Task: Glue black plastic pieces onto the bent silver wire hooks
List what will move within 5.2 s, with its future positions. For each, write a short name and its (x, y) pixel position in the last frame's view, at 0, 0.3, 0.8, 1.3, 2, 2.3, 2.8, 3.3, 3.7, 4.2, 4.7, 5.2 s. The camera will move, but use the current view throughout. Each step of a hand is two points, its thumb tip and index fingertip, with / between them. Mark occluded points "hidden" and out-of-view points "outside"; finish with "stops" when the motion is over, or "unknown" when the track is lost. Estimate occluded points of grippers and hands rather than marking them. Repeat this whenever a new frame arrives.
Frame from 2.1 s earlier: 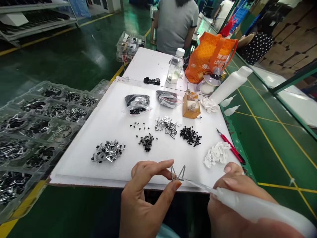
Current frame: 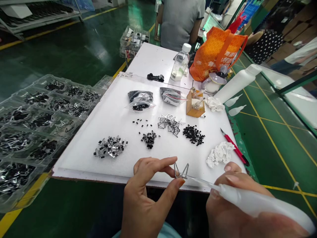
small white needle-tip glue bottle: (259, 204) (262, 205) (259, 204) (270, 199) (263, 198) (271, 200) (262, 198) (253, 177) (175, 133) (188, 151) (201, 166) (204, 167)
bent silver wire hook: (181, 173) (181, 172) (180, 172) (178, 169) (178, 169) (178, 169) (178, 168) (177, 168) (174, 175) (159, 164) (163, 162) (170, 164)
small black plastic piece: hidden hidden hidden hidden hidden hidden hidden hidden hidden (177, 142) (191, 156) (193, 157)
left hand: (176, 174)/(179, 160) (177, 174)/(179, 159) (176, 173)/(179, 159) (173, 172)/(173, 158) (173, 172)/(174, 157) (173, 172)/(173, 157) (173, 173)/(173, 159) (172, 172)/(172, 158) (169, 177)/(170, 162) (158, 164)/(159, 152) (160, 161)/(163, 149) (167, 163)/(168, 160)
right hand: outside/(224, 187) outside/(229, 189) (292, 233)/(226, 186) outside/(239, 181) (300, 221)/(234, 181) outside/(239, 184) (295, 216)/(234, 182) (268, 174)/(234, 161) (170, 138)/(170, 136) (175, 141)/(172, 139) (190, 155)/(190, 155) (193, 157)/(194, 155)

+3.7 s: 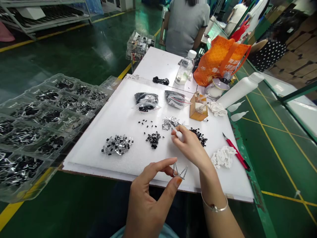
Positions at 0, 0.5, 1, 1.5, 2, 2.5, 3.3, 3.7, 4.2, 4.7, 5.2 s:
small white needle-tip glue bottle: (179, 135) (192, 152) (205, 166) (208, 167) (208, 170) (207, 173) (202, 172) (203, 172) (217, 144) (217, 106) (246, 128)
bent silver wire hook: (179, 173) (166, 162) (169, 160) (176, 163) (179, 162) (180, 161) (185, 164) (186, 165) (180, 163) (173, 166) (174, 163)
small black plastic piece: hidden (182, 143) (196, 156) (198, 157) (197, 159) (193, 162) (184, 167) (185, 167) (178, 161) (169, 158) (169, 158)
thin metal applicator needle: hidden hidden hidden hidden hidden hidden hidden hidden (204, 106) (207, 100) hidden
left hand: (175, 175)/(176, 161) (165, 162)/(165, 151) (166, 160)/(170, 148) (173, 162)/(174, 159) (175, 163)/(178, 161) (177, 165)/(181, 163) (180, 168)/(185, 164) (182, 170)/(187, 170) (178, 160)/(177, 162) (172, 156)/(167, 161) (170, 157)/(169, 162)
right hand: (174, 139)/(174, 137) (181, 141)/(177, 140) (195, 155)/(195, 155) (198, 157)/(198, 155) (196, 158)/(200, 159) (191, 163)/(194, 165) (182, 168)/(185, 168) (183, 167)/(189, 167) (218, 127)/(209, 124) (204, 100)/(204, 106) (243, 109)/(231, 110)

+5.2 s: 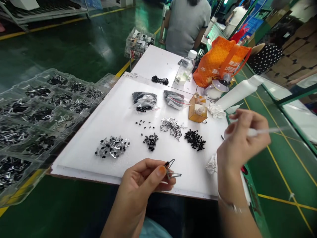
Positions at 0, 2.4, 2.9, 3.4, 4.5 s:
small white needle-tip glue bottle: (248, 133) (211, 149) (203, 147) (215, 154) (206, 180)
bent silver wire hook: (172, 170) hidden (167, 162) (167, 163) (172, 165)
small black plastic piece: (167, 164) hidden (162, 157) (162, 158) (165, 162)
small black plastic piece: hidden hidden hidden (199, 147) (193, 169)
right hand: (245, 113)/(232, 113) (195, 143)/(193, 144) (193, 146)/(194, 147) (199, 143)/(200, 146) (192, 169)/(194, 168)

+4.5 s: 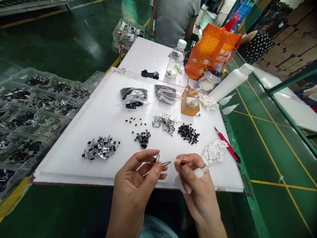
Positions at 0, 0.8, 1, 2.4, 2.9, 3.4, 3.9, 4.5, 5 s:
small white needle-tip glue bottle: (196, 175) (192, 181) (191, 181) (190, 183) (205, 102) (230, 109) (217, 165) (220, 102) (187, 171)
bent silver wire hook: (161, 162) (167, 166) (169, 167) (169, 167) (150, 156) (151, 159) (157, 159) (150, 157) (162, 171)
small black plastic piece: (155, 160) (162, 168) (163, 169) (164, 170) (144, 156) (144, 160) (150, 159) (142, 159) (155, 174)
small black plastic piece: (183, 164) (175, 171) (173, 171) (173, 168) (155, 158) (158, 161) (163, 162) (156, 159) (167, 169)
thin metal applicator needle: hidden hidden hidden hidden (197, 98) (212, 102) (184, 157) (204, 97) hidden
left hand: (164, 161)/(157, 153) (169, 168)/(165, 162) (169, 169)/(167, 162) (164, 171)/(166, 166) (149, 155)/(143, 149) (151, 159)/(145, 152) (157, 159)/(151, 152) (149, 159)/(143, 151) (154, 172)/(154, 162)
right hand: (182, 165)/(184, 163) (173, 174)/(176, 173) (172, 174)/(176, 172) (173, 171)/(183, 157) (192, 97)/(193, 99) (223, 92)/(213, 98) (230, 148)/(212, 156) (210, 90)/(206, 94) (166, 174)/(163, 160)

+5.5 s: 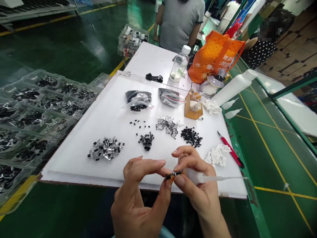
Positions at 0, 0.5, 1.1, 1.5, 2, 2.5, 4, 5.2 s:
small white needle-tip glue bottle: (195, 177) (203, 175) (202, 177) (192, 171) (194, 172) (197, 171) (270, 165) (262, 210)
bent silver wire hook: (173, 175) (175, 171) (177, 171) (140, 161) (117, 148) hidden hidden hidden
bent silver wire hook: hidden hidden hidden hidden hidden hidden (142, 151) (177, 171)
small black plastic piece: (168, 177) (171, 172) (173, 172) (136, 163) hidden hidden hidden hidden
small black plastic piece: (178, 173) (179, 171) (181, 172) (145, 160) hidden hidden hidden hidden
left hand: (160, 177)/(167, 165) (167, 173)/(173, 169) (171, 176)/(177, 165) (137, 162)/(142, 156) (131, 138)/(134, 129) (163, 131)/(161, 131) (141, 155)/(132, 142) (173, 174)/(175, 160)
right hand: (173, 177)/(176, 173) (182, 166)/(181, 169) (184, 168)/(183, 171) (176, 162)/(172, 161) (181, 159)/(176, 158) (186, 158)/(180, 159) (270, 156)/(251, 154) (305, 236)/(221, 188)

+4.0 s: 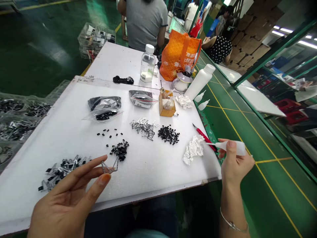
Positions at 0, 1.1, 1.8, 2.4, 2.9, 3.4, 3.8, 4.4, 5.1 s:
small white needle-tip glue bottle: (233, 147) (216, 202) (213, 198) (212, 197) (212, 197) (211, 198) (213, 195) (208, 192) (219, 185)
bent silver wire hook: (110, 167) (145, 182) (147, 182) (147, 181) (147, 182) (147, 182) (145, 182) (147, 181) (145, 179)
left hand: (109, 173)/(97, 159) (142, 185)/(141, 171) (144, 185)/(142, 171) (144, 185)/(141, 171) (145, 185)/(142, 171) (145, 186)/(141, 170) (145, 186)/(140, 171) (145, 184)/(141, 170) (143, 182)/(140, 169)
right hand: (231, 140)/(220, 141) (244, 219)/(186, 187) (240, 213)/(189, 181) (240, 215)/(187, 182) (241, 213)/(190, 181) (237, 210)/(188, 179) (238, 206)/(191, 183) (233, 204)/(189, 183) (244, 194)/(200, 174)

